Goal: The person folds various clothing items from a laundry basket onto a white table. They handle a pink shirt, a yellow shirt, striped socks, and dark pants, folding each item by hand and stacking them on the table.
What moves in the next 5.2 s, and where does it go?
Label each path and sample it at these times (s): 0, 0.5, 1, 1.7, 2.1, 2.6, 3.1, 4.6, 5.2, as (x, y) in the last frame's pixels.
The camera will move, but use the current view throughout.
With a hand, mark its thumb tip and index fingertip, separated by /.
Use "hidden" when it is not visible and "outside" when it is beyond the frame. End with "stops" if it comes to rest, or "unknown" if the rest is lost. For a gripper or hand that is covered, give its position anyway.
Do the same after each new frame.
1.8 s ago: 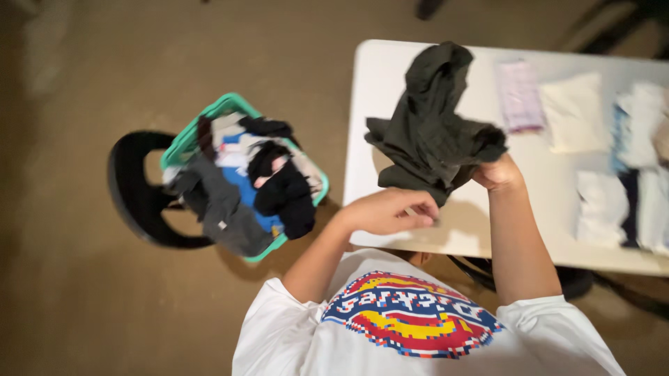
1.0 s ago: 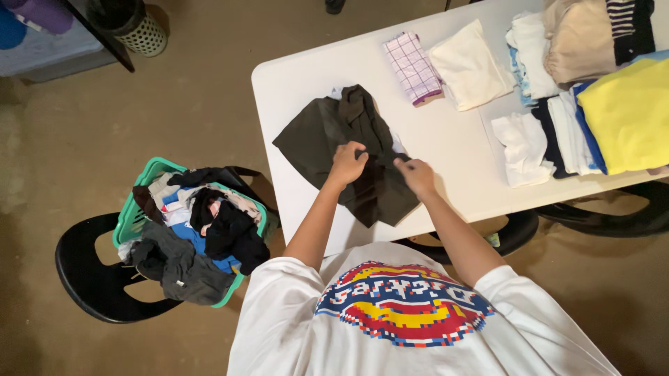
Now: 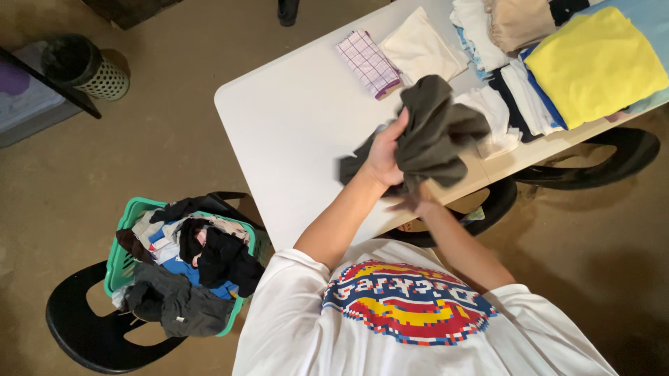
dark olive shorts: (431, 134) (386, 167) (370, 146) (330, 118) (331, 127) (353, 138) (341, 133) (373, 145) (411, 148)
left hand: (402, 113)/(435, 116) (322, 101)/(331, 95) (287, 92)/(290, 97) (291, 154)/(267, 148) (362, 163)/(364, 162) (410, 154)/(395, 178) (266, 89)/(281, 91) (255, 102)/(266, 95) (260, 139)/(248, 128)
right hand: (392, 178)/(394, 161) (410, 180)/(393, 170) (441, 202)/(444, 201) (388, 174)/(413, 164) (370, 202)/(370, 191) (356, 158)/(346, 160) (431, 89)/(419, 88) (474, 142)/(458, 127) (530, 122)/(537, 106)

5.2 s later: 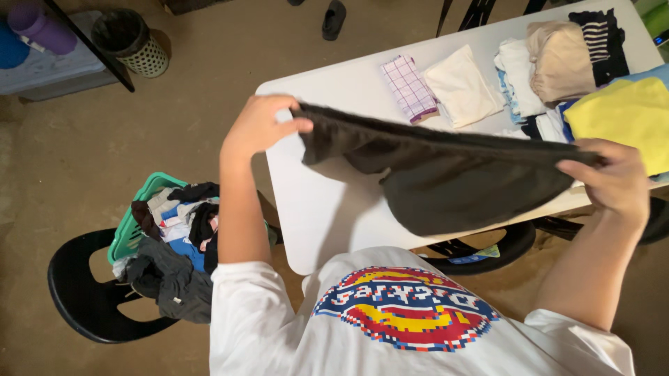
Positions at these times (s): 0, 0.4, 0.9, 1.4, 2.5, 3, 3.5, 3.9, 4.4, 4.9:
dark olive shorts: (444, 167) (407, 186) (376, 193) (425, 177) (388, 168) (386, 177) (392, 186) (368, 180) (332, 183) (369, 134)
left hand: (303, 129)/(293, 117) (348, 116)/(342, 106) (402, 171)/(411, 159) (383, 188)/(383, 174) (344, 174)/(340, 164) (359, 139)/(354, 113) (362, 193)/(367, 184) (376, 234)/(360, 200) (381, 233)/(374, 215) (353, 181)/(329, 153)
right hand: (564, 167)/(574, 153) (476, 134)/(488, 127) (408, 167)/(404, 121) (449, 120)/(450, 106) (450, 181)/(464, 178) (441, 195)/(453, 195) (456, 191)/(460, 192) (391, 169)/(399, 160) (374, 184)/(366, 188) (398, 164)/(378, 139)

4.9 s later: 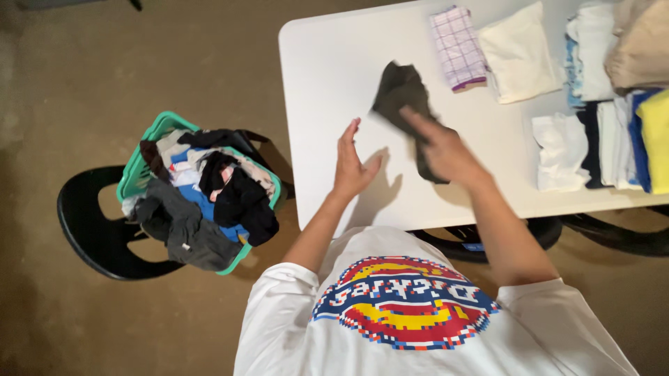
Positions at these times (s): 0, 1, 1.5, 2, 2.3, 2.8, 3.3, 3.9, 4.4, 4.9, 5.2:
dark olive shorts: (406, 110) (406, 162) (407, 171) (536, 88) (546, 34) (560, 69) stops
gray boxer briefs: (190, 230) (190, 230) (190, 230) (190, 230) (190, 230) (190, 230) (190, 230) (212, 233) (215, 245) (378, 190) (490, 144)
left hand: (378, 159)/(357, 125) (368, 152)/(363, 154) (387, 162)/(379, 162) (498, 66)/(496, 51) (529, 39)/(495, 9) (461, 122)/(448, 95) (316, 200)/(299, 190) (253, 255)/(236, 253) (255, 243)/(257, 238) (349, 170)/(364, 168) (388, 144)/(407, 139)
right hand: (432, 146)/(414, 115) (435, 171)/(435, 173) (428, 174)/(428, 176) (552, 112)/(557, 104) (534, 78)/(550, 79) (466, 121)/(484, 101) (348, 178)/(339, 172) (312, 223)/(306, 221) (299, 219)/(286, 197) (404, 195)/(399, 170) (502, 170)/(526, 150)

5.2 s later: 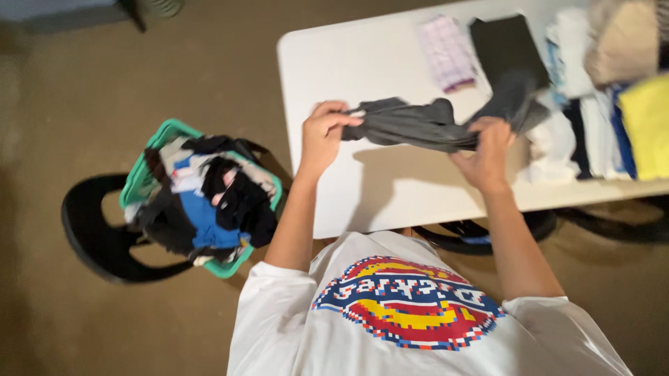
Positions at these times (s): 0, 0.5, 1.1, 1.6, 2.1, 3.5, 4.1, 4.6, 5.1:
gray boxer briefs: (434, 123) (419, 144) (427, 147) (449, 141) (421, 152) (421, 157) (451, 111) (427, 94) (453, 94)
left hand: (339, 128)/(355, 122) (382, 159)/(380, 149) (367, 155)/(361, 146) (427, 93)/(450, 103) (407, 118)/(426, 118) (351, 110)/(362, 103) (378, 96)/(354, 101) (308, 70)/(314, 65) (327, 122)/(329, 120)
right hand: (453, 151)/(470, 129) (451, 190)/(464, 176) (486, 158)/(482, 157) (489, 154)/(477, 152) (459, 172)/(444, 166) (482, 173)/(489, 160) (540, 115)/(555, 85) (548, 99)/(535, 92) (572, 141)/(578, 128)

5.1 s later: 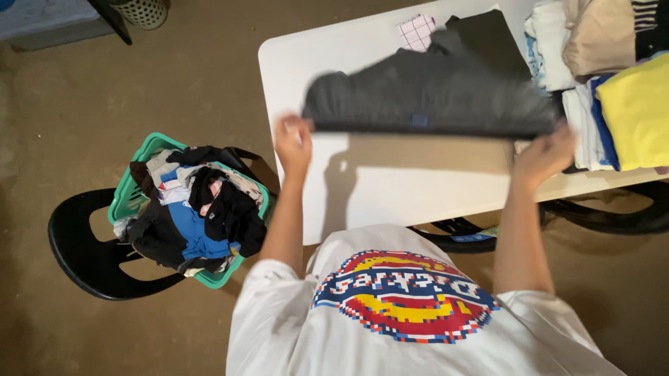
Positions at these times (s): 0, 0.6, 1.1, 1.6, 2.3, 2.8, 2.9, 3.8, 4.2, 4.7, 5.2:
gray boxer briefs: (429, 94) (406, 150) (388, 155) (385, 165) (392, 99) (379, 170) (379, 166) (394, 158) (435, 155) (461, 173) (458, 177)
left hand: (303, 126)/(304, 124) (355, 224)/(356, 207) (399, 186)/(396, 174) (359, 129)/(352, 118) (339, 128)/(343, 115) (353, 198)/(351, 194) (343, 163)/(338, 158) (378, 183)/(374, 162) (383, 160)/(389, 166) (420, 158)/(427, 157) (425, 155)/(428, 146)
right hand: (552, 138)/(559, 124) (473, 173)/(499, 161) (413, 178)/(417, 162) (447, 182)/(453, 163) (461, 130)/(456, 116) (419, 201)/(416, 196) (419, 177)/(417, 177) (377, 171)/(378, 166) (449, 152)/(443, 147) (504, 178)/(499, 169) (509, 197)/(508, 185)

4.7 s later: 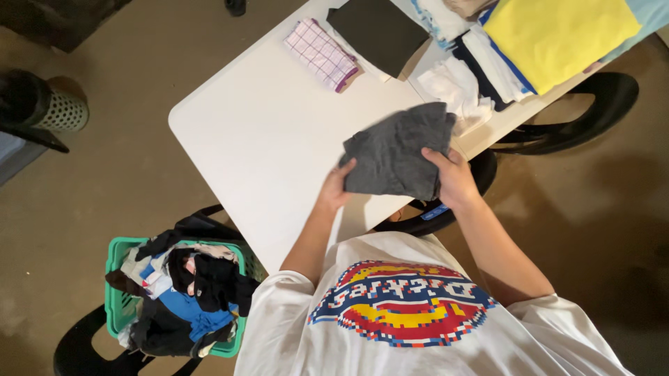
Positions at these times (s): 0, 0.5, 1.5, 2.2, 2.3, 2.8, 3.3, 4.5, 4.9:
gray boxer briefs: (399, 153) (401, 156) outside outside outside outside outside hidden hidden
black sock with navy cuff: (243, 292) (243, 292) (243, 292) (243, 292) (243, 292) (243, 292) (243, 292) (243, 292) (270, 238)
black sock with small logo: (212, 285) (212, 285) (212, 285) (212, 285) (212, 285) (212, 285) (212, 285) (235, 266) (250, 265)
left hand: (354, 160)/(361, 154) (357, 154)/(357, 144) outside (463, 25)/(465, 9) (463, 27)/(466, 2) (439, 48)/(435, 19) (320, 178)/(306, 168) (222, 300)/(219, 299) (244, 252)/(245, 247)
right hand: (426, 152)/(420, 144) (446, 160)/(442, 149) outside outside outside (426, 9)/outside (322, 175)/(308, 160) (284, 258)/(269, 251) (265, 241)/(258, 235)

